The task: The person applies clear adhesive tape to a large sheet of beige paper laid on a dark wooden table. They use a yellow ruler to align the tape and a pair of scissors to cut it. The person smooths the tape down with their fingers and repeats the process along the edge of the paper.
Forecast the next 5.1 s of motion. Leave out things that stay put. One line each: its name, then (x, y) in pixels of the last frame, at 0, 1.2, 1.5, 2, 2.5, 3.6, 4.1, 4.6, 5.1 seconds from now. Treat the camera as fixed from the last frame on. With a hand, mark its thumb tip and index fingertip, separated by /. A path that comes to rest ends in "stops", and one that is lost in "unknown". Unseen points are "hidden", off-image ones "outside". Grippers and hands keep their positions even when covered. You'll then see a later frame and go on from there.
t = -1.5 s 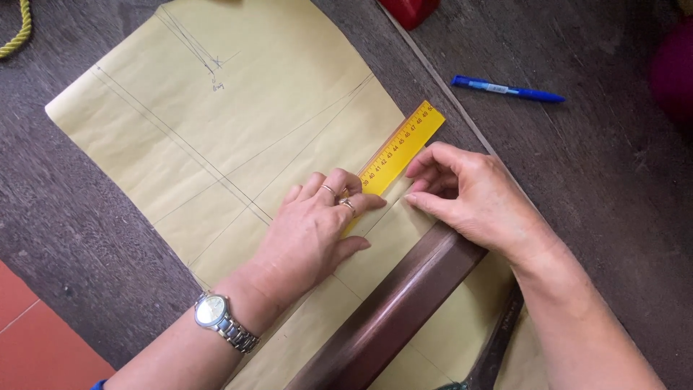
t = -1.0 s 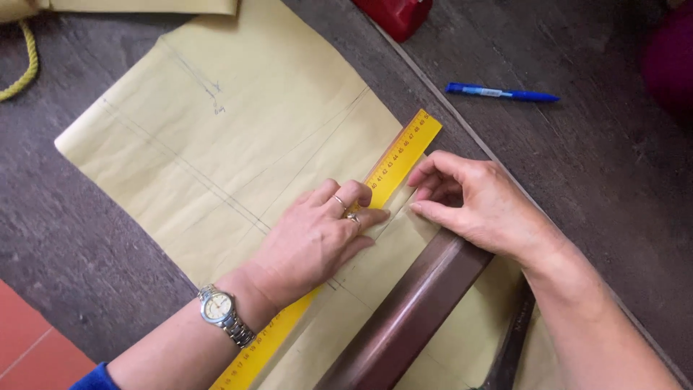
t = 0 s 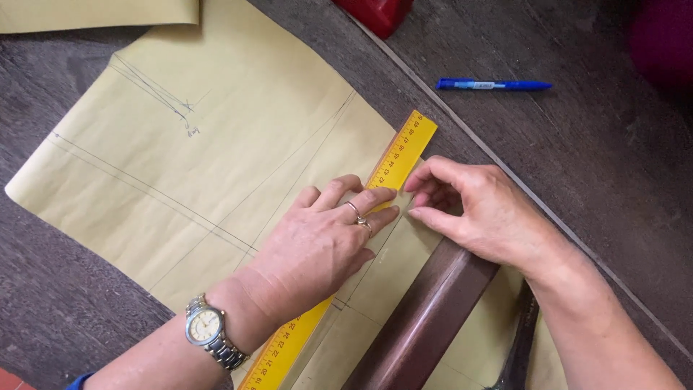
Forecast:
left hand: (370, 255)/(395, 213) (367, 283)/(383, 258) (369, 290)/(386, 257) (373, 298)/(402, 258) (379, 293)/(400, 258) (383, 292)/(402, 242) (380, 286)/(390, 246) (387, 282)/(405, 235) (382, 292)/(404, 239)
right hand: (412, 211)/(409, 195) (411, 213)/(412, 197) (410, 211)/(409, 197) (412, 209)/(410, 197) (413, 209)/(412, 196) (413, 208)/(418, 200) (416, 208)/(418, 201) (424, 194)/(427, 191) (434, 174)/(437, 174)

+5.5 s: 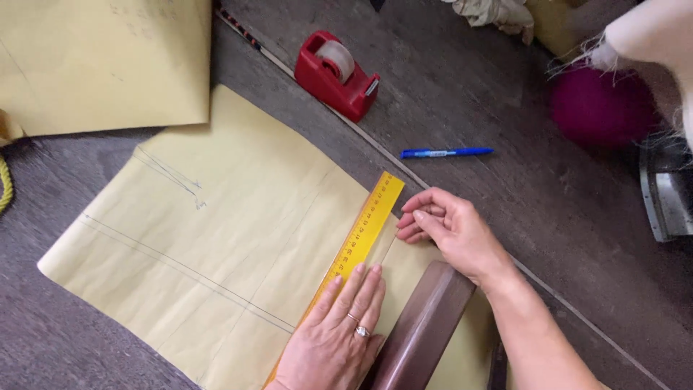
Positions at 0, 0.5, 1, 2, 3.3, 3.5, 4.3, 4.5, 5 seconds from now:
strip of clear adhesive tape: hidden hidden (356, 80) (388, 108) (428, 274) (433, 279) (409, 246) (405, 241) (406, 233)
left hand: (382, 336)/(385, 282) (373, 257)/(378, 245) (329, 107)/(336, 51) (325, 100)/(337, 49) (421, 271)/(417, 275) (429, 283)/(427, 278) (394, 258)/(388, 251) (390, 258)/(387, 246) (391, 261)/(393, 240)
right hand: (414, 213)/(405, 214) (422, 80)/(413, 80) (356, 79)/(362, 78) (389, 105)/(394, 103) (473, 253)/(450, 237) (441, 277)/(438, 268) (424, 244)/(423, 240) (416, 240)/(412, 234) (417, 235)/(413, 227)

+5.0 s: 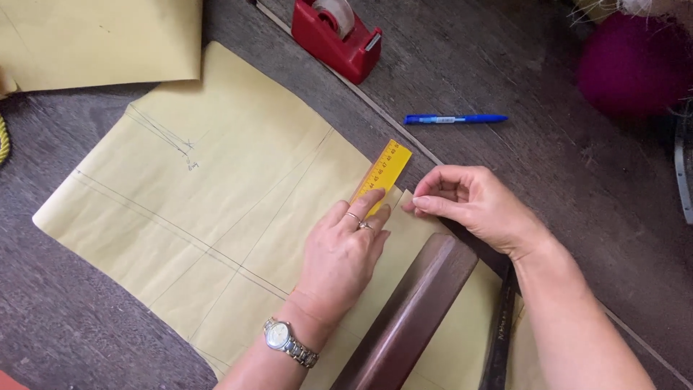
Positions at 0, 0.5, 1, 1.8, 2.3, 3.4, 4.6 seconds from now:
left hand: (385, 233)/(388, 211) (384, 234)/(390, 202) (386, 232)/(383, 219) (387, 228)/(379, 225) (386, 224)/(383, 222) (378, 246)/(384, 231) (378, 246)/(395, 218)

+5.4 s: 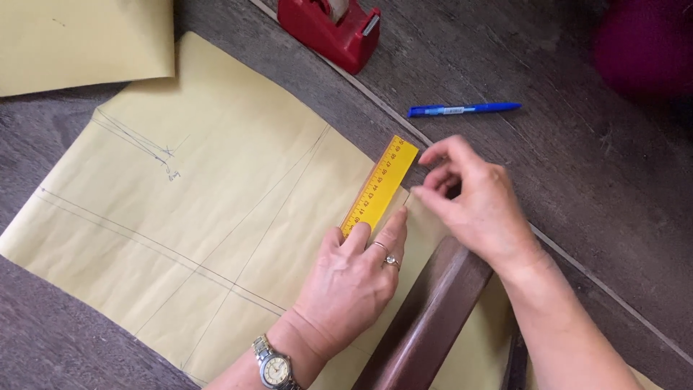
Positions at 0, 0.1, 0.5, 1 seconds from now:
right hand: (416, 190)/(422, 168) (422, 186)/(426, 167) (412, 195)/(423, 178) (411, 186)/(425, 182)

